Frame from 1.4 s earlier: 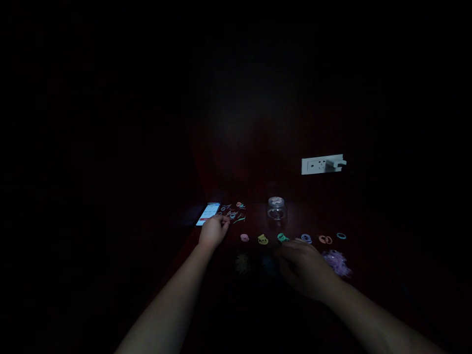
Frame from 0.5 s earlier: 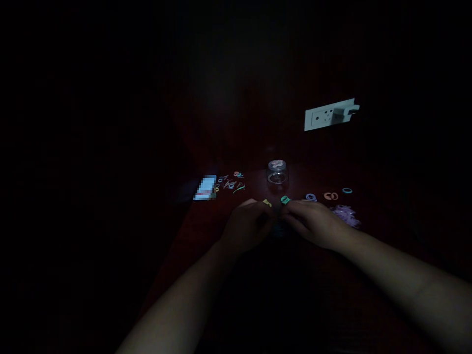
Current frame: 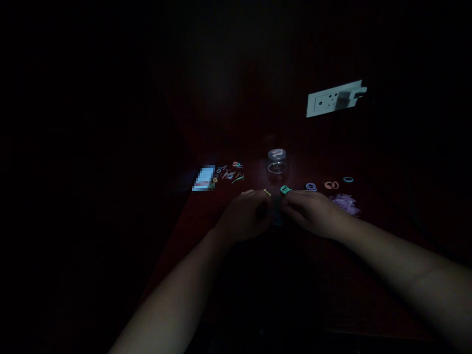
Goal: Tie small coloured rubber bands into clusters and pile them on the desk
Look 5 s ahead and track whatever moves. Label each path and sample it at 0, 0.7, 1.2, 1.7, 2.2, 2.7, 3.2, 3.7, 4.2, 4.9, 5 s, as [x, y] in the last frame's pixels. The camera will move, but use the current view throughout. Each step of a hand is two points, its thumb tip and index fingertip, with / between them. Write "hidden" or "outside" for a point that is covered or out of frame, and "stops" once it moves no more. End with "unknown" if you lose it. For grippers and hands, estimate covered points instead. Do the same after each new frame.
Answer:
left hand: [270, 217]/[270, 212] [265, 221]/[264, 222] [268, 217]/[265, 215] [273, 214]/[279, 211] [271, 214]/[274, 214] [271, 216]/[273, 215] [270, 215]/[272, 215] [268, 214]/[268, 214] [267, 214]/[269, 216] [255, 200]/[257, 202] [244, 193]/[246, 194]

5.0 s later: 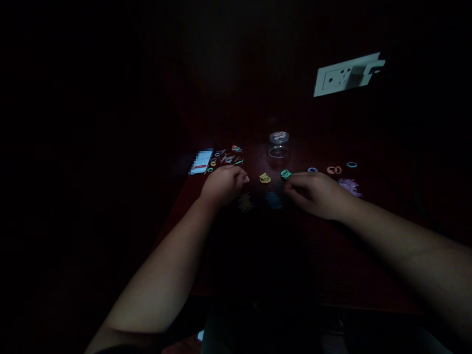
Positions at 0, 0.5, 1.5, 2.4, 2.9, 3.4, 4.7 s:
green rubber band strip: [238, 162] [237, 163] [286, 185] [278, 185] [279, 188] stops
left hand: [243, 176]/[245, 178] [233, 174]/[235, 169] [271, 186]/[275, 184] [269, 188]/[272, 187] [268, 188]/[270, 185] [270, 190]/[273, 189] [270, 191]/[273, 189]
right hand: [288, 192]/[289, 197] [287, 191]/[288, 197] [282, 193]/[279, 183] [287, 185]/[286, 193] [290, 189]/[284, 183] [287, 191]/[286, 194] [285, 192]/[285, 195]

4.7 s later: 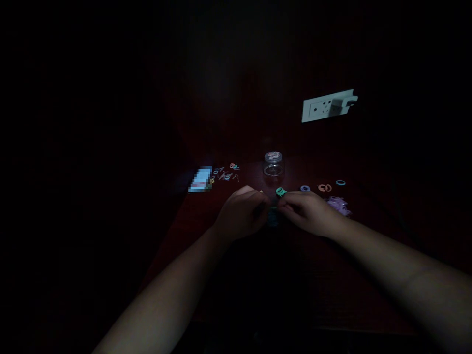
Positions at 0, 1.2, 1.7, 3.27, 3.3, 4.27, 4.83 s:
green rubber band strip: [274, 207] [277, 216] [278, 203] [276, 206] [276, 206] [283, 187] [283, 191]
left hand: [266, 209]/[269, 208] [272, 215]/[274, 211] [264, 208]/[268, 205] [273, 209]/[276, 205] [273, 209]/[276, 205] [240, 190]/[240, 184] [235, 192]/[236, 184]
right hand: [280, 210]/[281, 213] [280, 219]/[287, 222] [285, 201]/[286, 207] [283, 212]/[282, 213] [283, 212]/[283, 213] [290, 194]/[293, 192] [290, 187]/[295, 189]

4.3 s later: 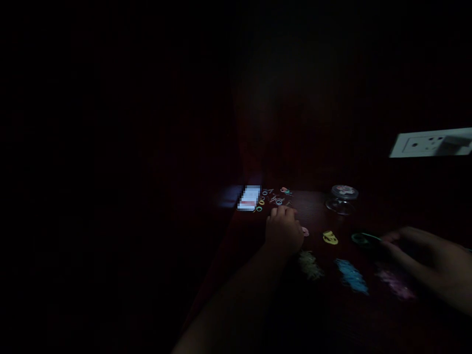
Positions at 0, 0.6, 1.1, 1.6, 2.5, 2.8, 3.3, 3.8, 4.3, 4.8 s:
green rubber band strip: [371, 237] [360, 238] [369, 248] [369, 248] [369, 248] [369, 248] [369, 248] hidden hidden hidden
thin pale rubber band: hidden hidden hidden hidden hidden hidden [281, 207] [354, 251] [356, 260] [357, 263]
left hand: [299, 223]/[298, 215] [291, 223]/[290, 212] [288, 223]/[286, 213] [285, 221]/[283, 211] [284, 210]/[289, 206] [285, 210]/[288, 208] [281, 214]/[282, 213] [355, 262]/[352, 263] [351, 262]/[351, 262] [348, 265]/[344, 259]
right hand: [380, 250]/[383, 246] [371, 236]/[374, 239] [402, 240]/[403, 248] [358, 318]/[355, 310] unknown

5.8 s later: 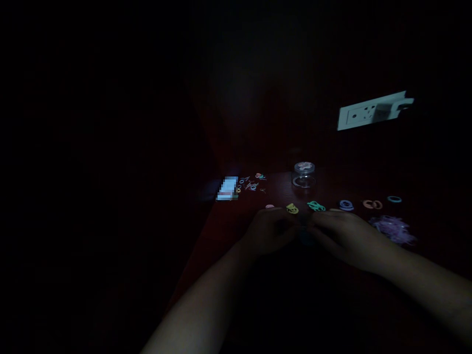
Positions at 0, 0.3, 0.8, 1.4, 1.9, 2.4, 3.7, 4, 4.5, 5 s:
small pink rubber band: hidden hidden hidden hidden hidden hidden hidden [260, 190] [272, 195] [304, 215]
left hand: [298, 229]/[298, 227] [297, 228]/[295, 227] [295, 229]/[296, 227] [279, 228]/[281, 228] [265, 230]/[268, 228] [264, 232]/[267, 229] [259, 195]/[263, 191] [259, 195]/[264, 193] [273, 196]/[271, 195] [303, 222]/[302, 219]
right hand: [312, 229]/[314, 236] [313, 229]/[314, 236] [314, 229]/[316, 237] [316, 230]/[316, 235] [317, 230]/[315, 235] [317, 232]/[316, 237] [314, 232]/[313, 239] [314, 233]/[311, 237] [314, 224]/[310, 227] [309, 220]/[307, 221]

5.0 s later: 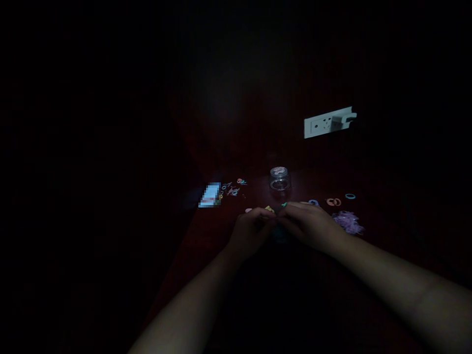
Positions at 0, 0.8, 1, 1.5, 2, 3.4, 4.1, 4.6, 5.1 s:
left hand: [276, 222]/[275, 220] [275, 221]/[275, 223] [275, 222]/[276, 223] [273, 221]/[274, 221] [274, 223]/[274, 219] [267, 228]/[268, 229] [267, 228]/[268, 229] [266, 222]/[267, 219] [272, 231]/[272, 231]
right hand: [280, 220]/[279, 222] [281, 224]/[281, 226] [282, 225]/[281, 226] [283, 222]/[282, 226] [282, 223]/[281, 227] [284, 224]/[285, 231] [284, 228]/[284, 233] stops

